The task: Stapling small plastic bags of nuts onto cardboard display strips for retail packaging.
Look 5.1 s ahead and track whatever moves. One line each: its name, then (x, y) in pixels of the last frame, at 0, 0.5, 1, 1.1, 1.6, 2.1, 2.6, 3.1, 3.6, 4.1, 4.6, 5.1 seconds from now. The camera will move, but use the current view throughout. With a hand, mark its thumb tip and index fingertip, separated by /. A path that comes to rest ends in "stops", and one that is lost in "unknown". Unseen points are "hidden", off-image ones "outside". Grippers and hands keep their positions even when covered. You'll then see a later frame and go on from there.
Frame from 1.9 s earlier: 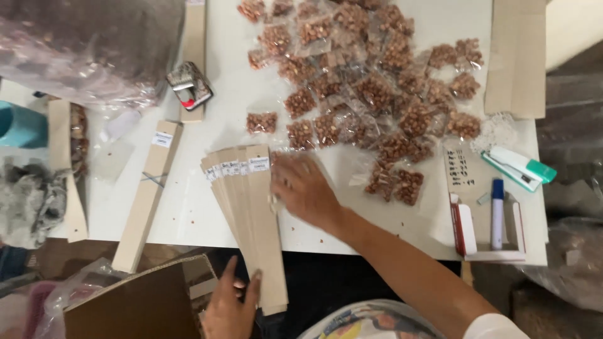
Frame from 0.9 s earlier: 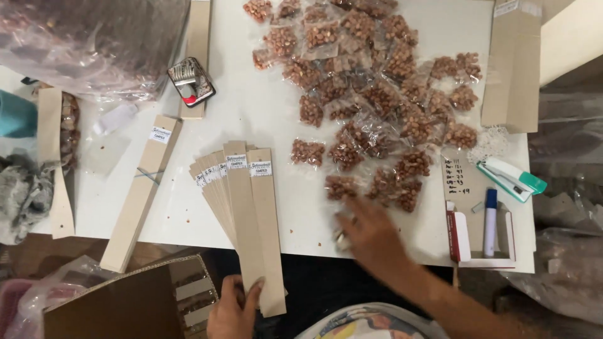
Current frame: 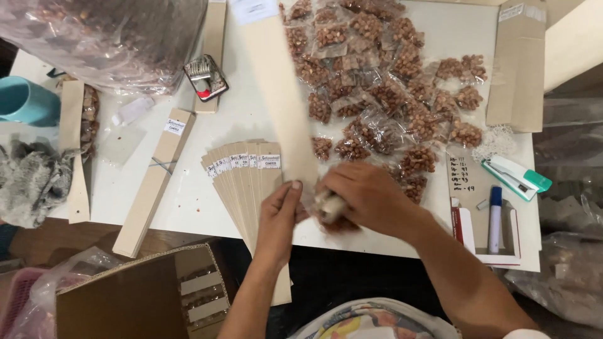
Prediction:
beige metal stapler: (331, 205) (347, 164) (342, 153) (341, 152) (335, 147) (302, 146) (322, 166) (309, 155) (322, 167) (342, 161) (329, 136) (377, 137)
labelled cardboard strip: (281, 94) (269, 87) (269, 84) (276, 84) (272, 85) (259, 88) (204, 114) (259, 100) (300, 118) (273, 105) (275, 95) (310, 114)
small clear bag of nuts: (337, 222) (317, 197) (311, 188) (311, 187) (312, 185) (292, 185) (276, 191) (303, 198) (318, 200) (311, 197) (321, 193) (335, 209)
small clear bag of nuts: (320, 148) (320, 148) (320, 148) (320, 148) (317, 147) (314, 146) (311, 146) (298, 185) hidden hidden hidden hidden
small clear bag of nuts: hidden hidden hidden hidden hidden (391, 175) (391, 175) (391, 175) (391, 175) (337, 182) (318, 183) (333, 194)
left hand: (298, 182)/(309, 184) (308, 175)/(317, 173) (298, 169)/(309, 169) (297, 167)/(309, 168) (303, 167)/(309, 165) (294, 178)/(286, 174) (258, 180)/(267, 180) (290, 170)/(300, 179) (311, 192)/(313, 184) (292, 172)/(290, 172) (311, 173)/(318, 180) (326, 187)/(325, 179)
right hand: (328, 202)/(324, 188) (322, 176)/(324, 158) (316, 165)/(318, 144) (316, 164)/(318, 142) (312, 159)/(312, 140) (307, 105)/(297, 116) (326, 162)/(320, 156) (292, 164)/(302, 152) (319, 141)/(309, 149) (337, 181)/(338, 171) (316, 123)/(310, 132) (357, 132)/(363, 143)

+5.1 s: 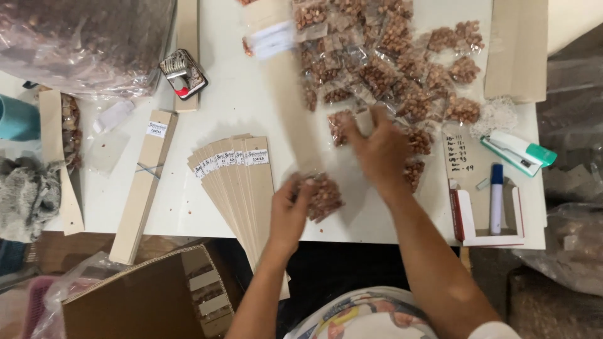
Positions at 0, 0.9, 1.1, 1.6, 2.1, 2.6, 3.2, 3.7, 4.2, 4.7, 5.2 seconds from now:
beige metal stapler: (364, 122) (329, 144) (318, 143) (333, 114) (354, 163) (342, 148) (320, 128) (339, 162) (316, 138) (311, 122) (373, 97)
labelled cardboard strip: (290, 104) (282, 111) (284, 103) (281, 98) (278, 114) (284, 104) (301, 114) (234, 143) (283, 122) (296, 122) (287, 134)
small clear bag of nuts: (324, 202) (318, 204) (317, 207) (320, 204) (327, 205) (329, 205) (327, 205) (307, 210) (320, 210) (321, 207) (335, 215)
small clear bag of nuts: hidden (334, 173) (321, 175) (316, 177) (317, 183) hidden hidden hidden hidden hidden hidden
small clear bag of nuts: hidden hidden hidden hidden hidden (330, 176) (319, 176) (275, 176) hidden hidden hidden
small clear bag of nuts: hidden hidden hidden hidden (350, 123) (350, 123) (334, 127) (323, 129) (302, 169) (311, 168) (307, 166)
left hand: (312, 180)/(312, 172) (286, 164)/(295, 158) (295, 161)/(308, 158) (297, 164)/(311, 171) (302, 172)/(306, 169) (285, 153)/(294, 150) (311, 170)/(320, 173) (252, 170)/(256, 165) (273, 148)/(292, 144) (304, 159)/(313, 163) (282, 153)/(282, 146)
right hand: (341, 119)/(349, 130) (317, 158)/(321, 144) (308, 151)/(314, 138) (312, 109)/(314, 116) (340, 164)/(355, 153) (333, 161)/(336, 157) (318, 89)/(300, 108) (349, 161)/(339, 142) (306, 146)/(311, 138) (304, 76)/(284, 106) (365, 108)/(372, 92)

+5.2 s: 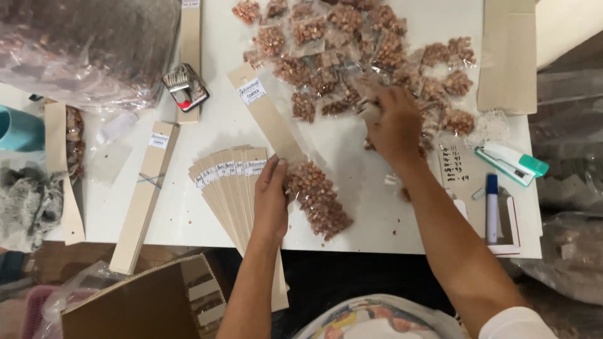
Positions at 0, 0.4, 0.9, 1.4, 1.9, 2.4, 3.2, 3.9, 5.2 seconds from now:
beige metal stapler: (369, 109) (324, 129) (328, 127) (388, 111) (323, 98) (357, 115) (363, 195) (333, 149) (311, 95)
labelled cardboard strip: (285, 146) (295, 138) (321, 146) (301, 147) (309, 153) (304, 151) (283, 164) (276, 153) (314, 154)
small clear bag of nuts: (334, 225) (332, 223) (346, 221) (347, 226) (346, 230) (352, 231) (351, 230) (327, 227) (340, 227)
small clear bag of nuts: (363, 89) (309, 163) (329, 179) (310, 170) hidden hidden hidden hidden hidden
small clear bag of nuts: hidden hidden (381, 132) (344, 156) (316, 161) (314, 170) (278, 151) (278, 156) hidden
left hand: (281, 165)/(281, 157) (289, 151)/(303, 151) (321, 173)/(322, 156) (287, 156)/(290, 147) (297, 151)/(311, 167) (291, 160)/(289, 151) (258, 147)/(257, 143) (256, 147)/(261, 140) (302, 143)/(309, 138)
right hand: (362, 120)/(369, 105) (307, 135)/(318, 132) (337, 86)/(310, 122) (360, 132)/(358, 125) (298, 106)/(307, 112) (331, 118)/(332, 129) (345, 217)/(338, 202) (322, 165)/(325, 157) (310, 60)/(303, 86)

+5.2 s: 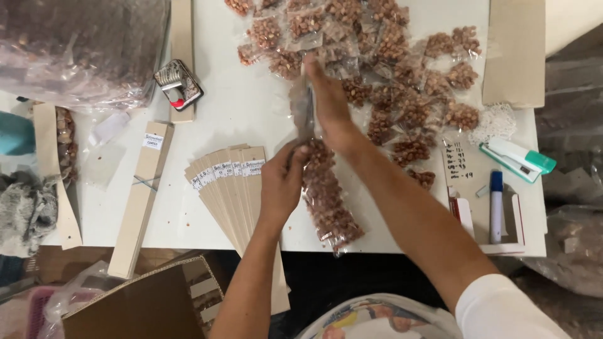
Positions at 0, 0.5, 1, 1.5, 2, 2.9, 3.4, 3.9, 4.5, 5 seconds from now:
beige metal stapler: (312, 99) (339, 87) (312, 75) (371, 111) (438, 153) (373, 122) outside (324, 34) (340, 251) (367, 279)
labelled cardboard strip: (316, 160) (305, 167) (311, 173) (214, 226) (128, 331) hidden hidden hidden hidden hidden
small clear bag of nuts: (343, 235) (345, 244) (346, 246) (319, 246) hidden hidden hidden hidden hidden hidden
small clear bag of nuts: (354, 91) (333, 121) (305, 151) hidden hidden hidden hidden hidden hidden hidden
small clear bag of nuts: hidden hidden hidden hidden hidden (352, 186) (352, 186) (352, 186) (352, 186) (355, 230)
left hand: (303, 150)/(310, 143) (275, 141)/(279, 132) (283, 141)/(298, 151) (207, 243)/(212, 236) outside/(135, 334) (273, 276)/(245, 259) (273, 191)/(246, 168) (271, 188)/(246, 166) (276, 254)/(239, 242) (251, 307)/(240, 306)
right hand: (310, 63)/(303, 90) (317, 102)/(318, 111) (283, 76)/(288, 89) (344, 120)/(342, 114) (417, 138)/(424, 155) (370, 112)/(368, 107) outside (315, 47)/(311, 25) (350, 246)/(329, 224) (359, 266)/(356, 254)

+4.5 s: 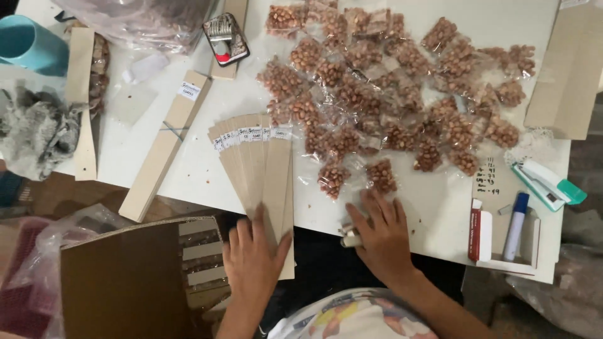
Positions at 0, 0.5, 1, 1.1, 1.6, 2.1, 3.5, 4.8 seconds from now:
beige metal stapler: (351, 236) (373, 268) (337, 206) (342, 195) (343, 164) (308, 158) (296, 139) (301, 138)
labelled cardboard strip: (256, 193) (251, 204) (258, 106) (271, 104) (273, 98) (275, 92) (266, 89) (268, 82)
small clear bag of nuts: (381, 176) (371, 219) (308, 228) (308, 222) (315, 205) (292, 194) (294, 185) (299, 184)
left hand: (291, 225)/(257, 205) (255, 272)/(243, 269) (287, 202)/(310, 199) (281, 201)/(313, 193) (298, 186)/(307, 178) (293, 186)/(286, 188) (290, 173)/(302, 186) (297, 170)/(309, 171)
right hand: (362, 234)/(348, 208) (367, 254)/(368, 242) (342, 208)/(328, 190) (335, 200)/(329, 182) (317, 177)/(319, 157) (310, 115)/(290, 130) (278, 122)/(282, 115) (301, 98)/(284, 104)

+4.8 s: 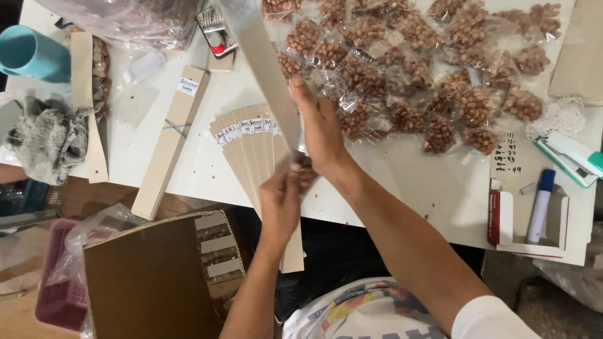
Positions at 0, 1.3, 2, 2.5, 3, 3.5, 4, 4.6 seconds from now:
beige metal stapler: (301, 127) (295, 120) (335, 175) (333, 131) (327, 113) (387, 139) (329, 118) (300, 94)
labelled cardboard strip: (262, 71) (247, 101) (232, 124) (274, 100) (297, 95) (271, 115) (291, 106) (286, 127)
small clear bag of nuts: (303, 175) (314, 196) (308, 195) (329, 197) (332, 194) (334, 200) (335, 202) (337, 207)
small clear bag of nuts: hidden hidden (342, 134) (320, 171) (323, 163) (309, 164) hidden hidden
small clear bag of nuts: hidden hidden hidden hidden hidden (363, 118) (317, 157) (316, 161)
left hand: (299, 161)/(313, 161) (297, 170)/(309, 173) (258, 164)/(265, 156) (285, 148)/(293, 143) (307, 153)/(321, 161) (289, 150)/(286, 142) (281, 143)/(306, 137) (295, 151)/(309, 164)
right hand: (297, 85)/(283, 93) (278, 104)/(286, 136) (344, 159)/(342, 159) (320, 142)/(324, 129) (324, 83)/(303, 82) (404, 146)/(387, 123) (316, 128)/(321, 121) (286, 82)/(288, 86)

